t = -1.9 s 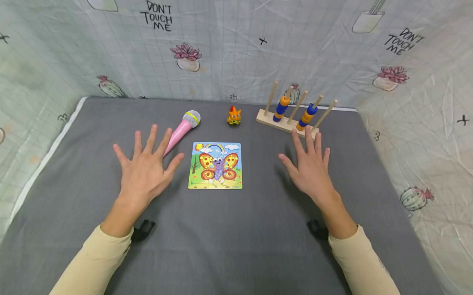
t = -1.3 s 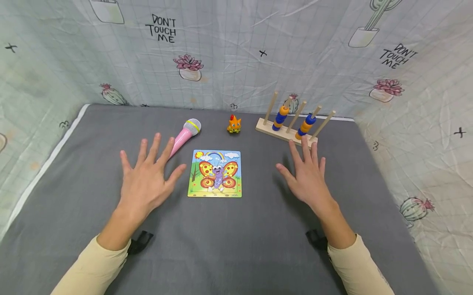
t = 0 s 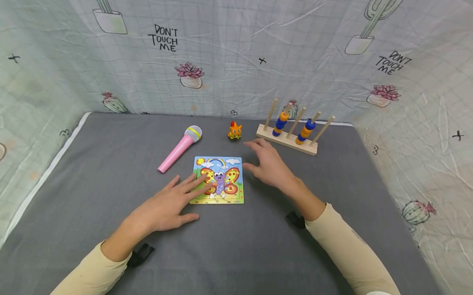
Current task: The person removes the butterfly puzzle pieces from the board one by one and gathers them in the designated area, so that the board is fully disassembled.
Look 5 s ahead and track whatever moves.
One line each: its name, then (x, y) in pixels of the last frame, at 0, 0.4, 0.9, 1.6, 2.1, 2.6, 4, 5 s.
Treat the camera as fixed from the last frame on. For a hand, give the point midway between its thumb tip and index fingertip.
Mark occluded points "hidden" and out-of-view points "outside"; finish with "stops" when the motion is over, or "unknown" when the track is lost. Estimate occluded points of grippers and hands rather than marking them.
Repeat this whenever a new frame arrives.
puzzle piece with yellow sun: (204, 165) (204, 165) (204, 165) (204, 165) (204, 163) (205, 162) (209, 162) (238, 160)
right hand: (242, 156) (225, 160) (212, 162) (203, 164) (202, 165) (202, 164) (208, 163) (239, 159)

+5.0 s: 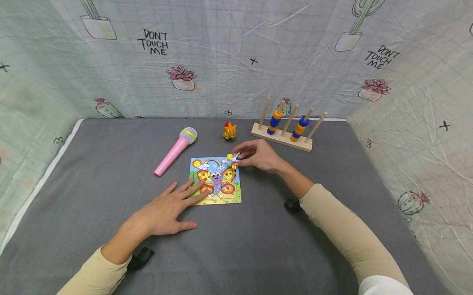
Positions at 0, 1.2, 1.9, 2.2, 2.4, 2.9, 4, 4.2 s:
puzzle piece with yellow sun: (234, 160) (249, 159) (249, 158) (249, 158) (250, 158) stops
right hand: (234, 159) (251, 157) (250, 158) (250, 158) (250, 158) (250, 158) (215, 164) (212, 165)

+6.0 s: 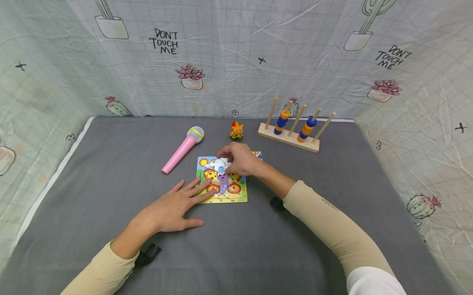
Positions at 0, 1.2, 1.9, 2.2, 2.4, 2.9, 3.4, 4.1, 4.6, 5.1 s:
blue puzzle piece with rainbow: (220, 165) (220, 164) (219, 164) (218, 164) (218, 164) (225, 164) (242, 159) (268, 155) (274, 156) (274, 156)
right hand: (219, 166) (219, 166) (218, 165) (218, 166) (219, 165) (226, 164) (243, 159) (270, 155) (276, 156) (276, 157)

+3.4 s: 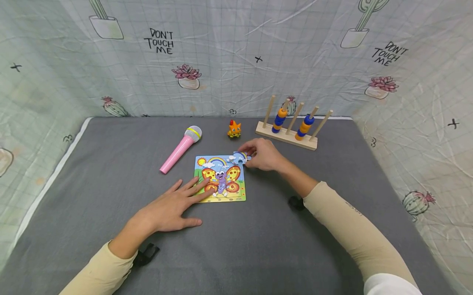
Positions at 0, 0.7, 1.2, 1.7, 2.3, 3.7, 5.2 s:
blue puzzle piece with rainbow: (239, 158) (266, 154) (271, 155) stops
right hand: (241, 158) (268, 153) (274, 155) (274, 155) (271, 154) (231, 165) (231, 164)

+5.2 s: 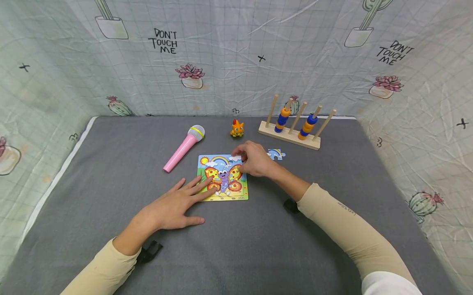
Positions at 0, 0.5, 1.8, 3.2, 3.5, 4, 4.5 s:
puzzle piece with cloud and wing tip: (236, 161) (237, 161) (266, 153) (292, 154) stops
right hand: (234, 164) (236, 161) (267, 153) (293, 153) stops

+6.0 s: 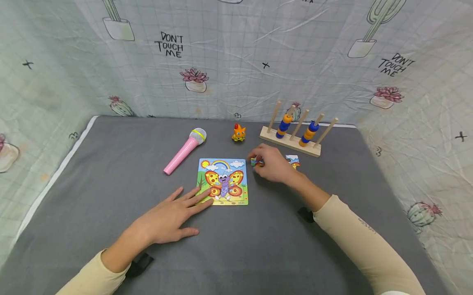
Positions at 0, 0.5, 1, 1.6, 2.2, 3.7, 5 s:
puzzle piece with tree and yellow wing: (207, 179) (207, 179) (207, 179) (207, 179) (209, 179) (211, 178) (229, 174)
right hand: (249, 164) (217, 173) (206, 178) (208, 178) (207, 178) (205, 182) (229, 175)

